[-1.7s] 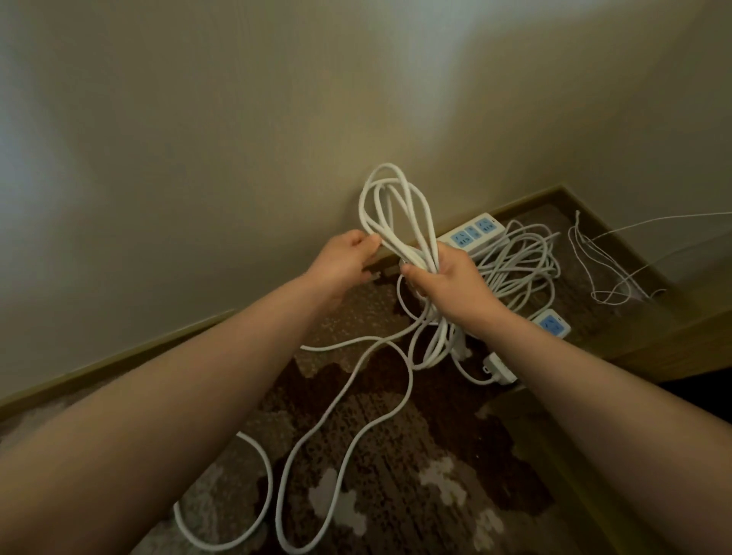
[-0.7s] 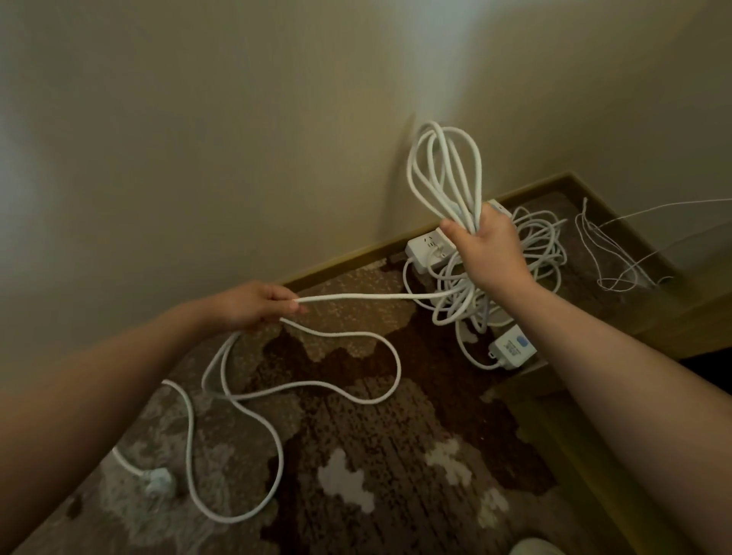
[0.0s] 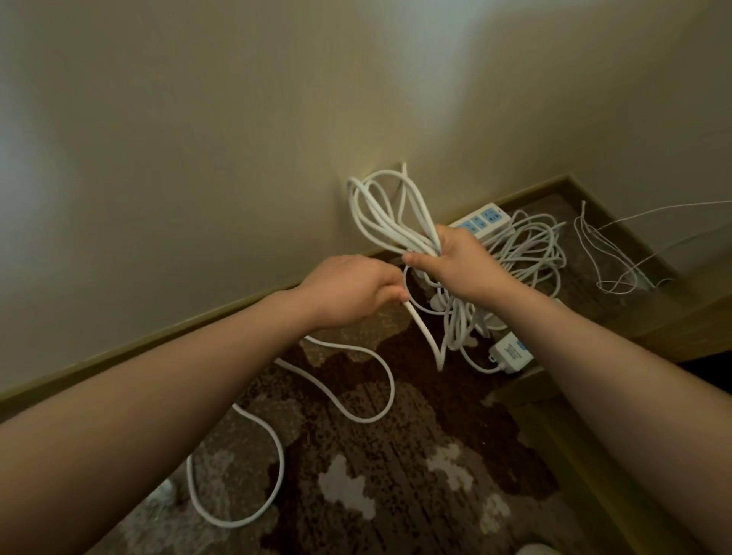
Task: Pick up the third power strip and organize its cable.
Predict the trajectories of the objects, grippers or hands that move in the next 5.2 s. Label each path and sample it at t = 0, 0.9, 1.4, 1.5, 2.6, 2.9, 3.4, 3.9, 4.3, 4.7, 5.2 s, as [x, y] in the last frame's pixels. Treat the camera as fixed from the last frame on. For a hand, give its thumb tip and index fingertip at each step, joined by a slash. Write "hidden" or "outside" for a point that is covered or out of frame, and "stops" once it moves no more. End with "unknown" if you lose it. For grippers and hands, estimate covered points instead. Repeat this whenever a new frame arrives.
white power strip cable: [435, 257] [439, 266] [441, 268] [442, 263] [461, 243] [448, 250] [437, 263] [433, 265] [441, 249] [445, 255] [465, 238]
left hand: [408, 289]/[398, 297] [354, 256]/[356, 260] [356, 237]/[354, 248] [345, 241]/[347, 254] [284, 270]/[289, 288] [359, 258]/[367, 282] [398, 253]/[412, 255] [406, 244]/[402, 251] [400, 345]/[424, 321] [379, 340]/[376, 355] [288, 324]/[290, 335]
right hand: [402, 254]/[405, 252] [412, 268]/[421, 275] [404, 262]/[410, 266] [406, 257]/[412, 260] [435, 228]/[440, 236] [418, 242]/[421, 245] [412, 250]/[412, 257] [412, 278]/[412, 278] [421, 256]/[435, 267] [418, 247]/[424, 249] [441, 225]/[449, 232]

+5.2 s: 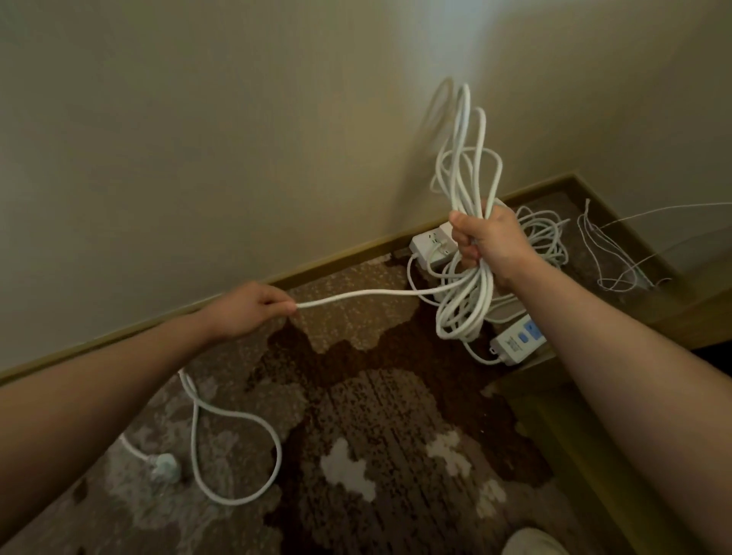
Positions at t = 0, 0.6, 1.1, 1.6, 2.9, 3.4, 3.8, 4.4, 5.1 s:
white power strip cable: [474, 229] [465, 247] [446, 271] [444, 270] [437, 275] [463, 250] [462, 251] [449, 259] [454, 258]
left hand: [296, 309]/[297, 320] [306, 312]/[319, 309] [408, 272]/[401, 274] [426, 253]/[420, 264] [346, 197]/[335, 212] [311, 256]/[324, 268] [329, 276]/[337, 292] [411, 225]/[419, 241] [403, 274]/[404, 292]
right hand: [450, 216]/[458, 223] [443, 243]/[448, 239] [419, 271]/[419, 279] [416, 254]/[409, 269] [410, 274]/[409, 264] [438, 232]/[448, 250] [439, 224]/[448, 249] [416, 256]/[416, 247] [436, 250]/[440, 256]

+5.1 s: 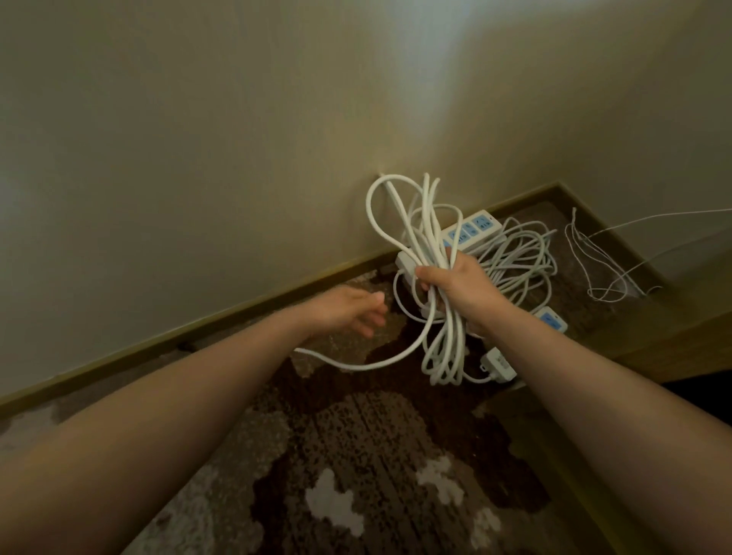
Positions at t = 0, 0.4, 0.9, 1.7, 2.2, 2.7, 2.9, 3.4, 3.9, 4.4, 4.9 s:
white power strip cable: [437, 277] [443, 276] [451, 264] [428, 285] [432, 281] [415, 289] [424, 277] [427, 275] [403, 282] [407, 271] [457, 258]
left hand: [385, 295]/[387, 312] [365, 358]/[358, 383] [261, 325]/[265, 337] [400, 280]/[401, 293] [381, 273]/[371, 283] [332, 230]/[306, 249] [317, 220]/[309, 240] [405, 203]/[385, 236] [416, 228]/[413, 239] [409, 231]/[409, 221] [485, 220]/[467, 199]
right hand: [418, 269]/[422, 275] [419, 267]/[428, 264] [430, 256]/[434, 252] [400, 276]/[398, 283] [405, 264]/[403, 274] [384, 291]/[392, 287] [400, 260]/[410, 269] [403, 256]/[406, 260] [382, 286]/[394, 263] [399, 316]/[402, 300] [440, 283]/[441, 272]

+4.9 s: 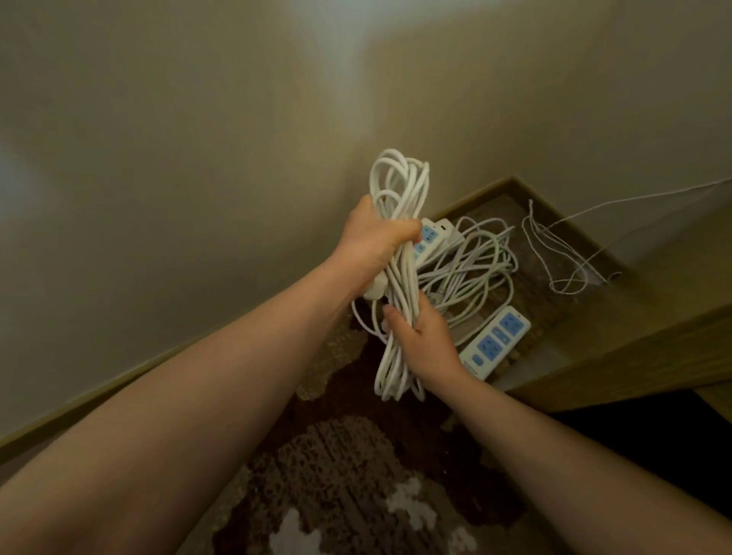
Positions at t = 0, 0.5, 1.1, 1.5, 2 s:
white power strip cable: [400, 275] [432, 279] [470, 283] [463, 301] [454, 309]
left hand: [421, 234]/[403, 212] [462, 244]/[442, 217] [514, 258]/[498, 227] [455, 268]/[460, 247] [419, 291]/[433, 255]
right hand: [386, 302]/[388, 290] [411, 289]/[413, 286] [454, 289]/[467, 286] [459, 306]/[503, 304] [469, 310]/[501, 300]

